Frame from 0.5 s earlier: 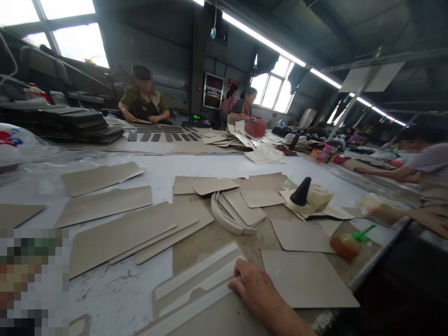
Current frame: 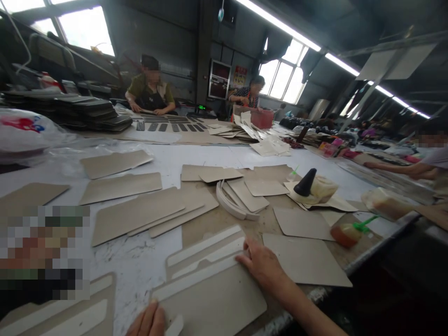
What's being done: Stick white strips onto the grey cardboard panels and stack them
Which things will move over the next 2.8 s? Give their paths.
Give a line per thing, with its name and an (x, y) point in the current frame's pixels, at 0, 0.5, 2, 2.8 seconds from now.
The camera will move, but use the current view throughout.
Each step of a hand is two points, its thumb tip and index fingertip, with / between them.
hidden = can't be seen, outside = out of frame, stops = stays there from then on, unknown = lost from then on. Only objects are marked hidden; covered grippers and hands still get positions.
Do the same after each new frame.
narrow white strip: (199, 276) (199, 277) (198, 277) (187, 279)
right hand: (242, 256)/(245, 252) (257, 274)/(239, 255) (257, 275)/(237, 258) (179, 259)/(177, 234)

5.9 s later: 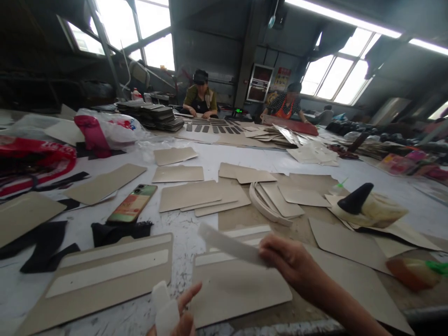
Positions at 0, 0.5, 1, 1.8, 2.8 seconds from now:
wide white strip: (234, 245) outside (231, 281) (234, 277) (236, 277)
right hand: (262, 250)/(266, 261) outside (223, 276)/(228, 281) (226, 272)/(231, 277) (226, 270)/(231, 275)

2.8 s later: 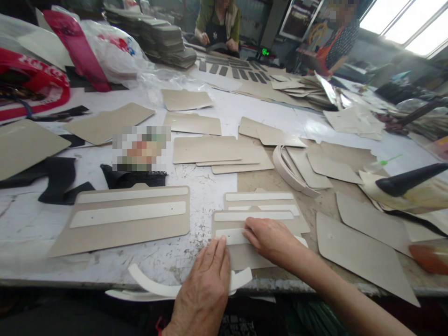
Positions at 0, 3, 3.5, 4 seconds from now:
wide white strip: (258, 238) (284, 232) (289, 232) (267, 232)
bunch of white strips: (175, 290) hidden hidden (236, 266)
right hand: (246, 230)/(250, 234) (296, 233)/(295, 226) (276, 213)/(286, 189) (244, 219)/(252, 189)

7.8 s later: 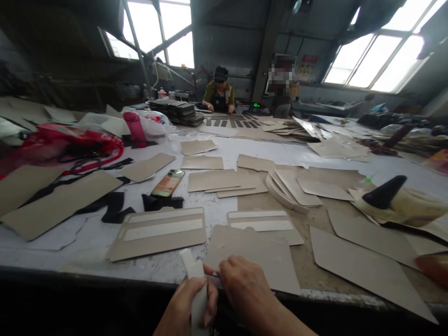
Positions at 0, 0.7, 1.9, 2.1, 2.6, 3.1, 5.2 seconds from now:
narrow white strip: hidden (225, 283) (243, 233) (243, 231) (240, 229) (241, 230) (247, 232)
bunch of white strips: (196, 289) (226, 296) (182, 260) (176, 256) (177, 252) (179, 256) hidden
left hand: (207, 271)/(217, 280) (248, 283)/(249, 312) unknown
right hand: (225, 273)/(223, 280) (229, 269)/(232, 271) (240, 228)/(243, 235) (225, 226)/(224, 229) (222, 227)/(222, 227) (231, 227)/(234, 227) (284, 238)/(285, 238)

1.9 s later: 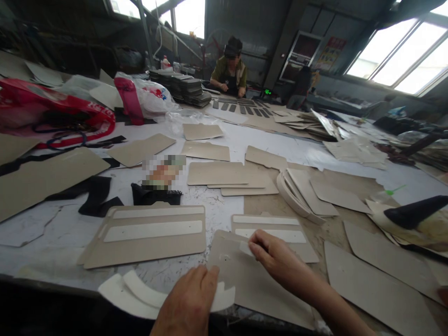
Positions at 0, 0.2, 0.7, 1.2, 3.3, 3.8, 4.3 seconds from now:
narrow white strip: (255, 252) (255, 247) (251, 243) (250, 243) (253, 244) stops
bunch of white strips: (175, 281) (168, 272) (169, 267) (172, 270) hidden hidden hidden
right hand: (252, 244)/(255, 255) (231, 237)/(230, 241) (226, 234)/(225, 233) (237, 236)/(241, 236) (299, 255)/(300, 255) (308, 256)/(308, 255) (313, 276)/(295, 254)

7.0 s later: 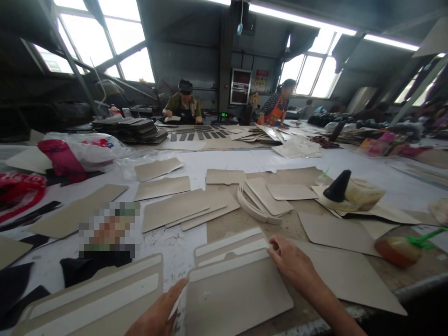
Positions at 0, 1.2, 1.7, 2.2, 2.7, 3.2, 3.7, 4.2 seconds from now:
wide white strip: hidden (230, 251) outside outside (220, 296) (224, 291) stops
bunch of white strips: (175, 306) outside outside outside outside outside outside outside
left hand: (168, 305)/(187, 280) outside/(169, 290) unknown
right hand: (272, 248)/(271, 248) (250, 256)/(257, 262) outside outside (213, 293)/(222, 299) (217, 289)/(226, 292) stops

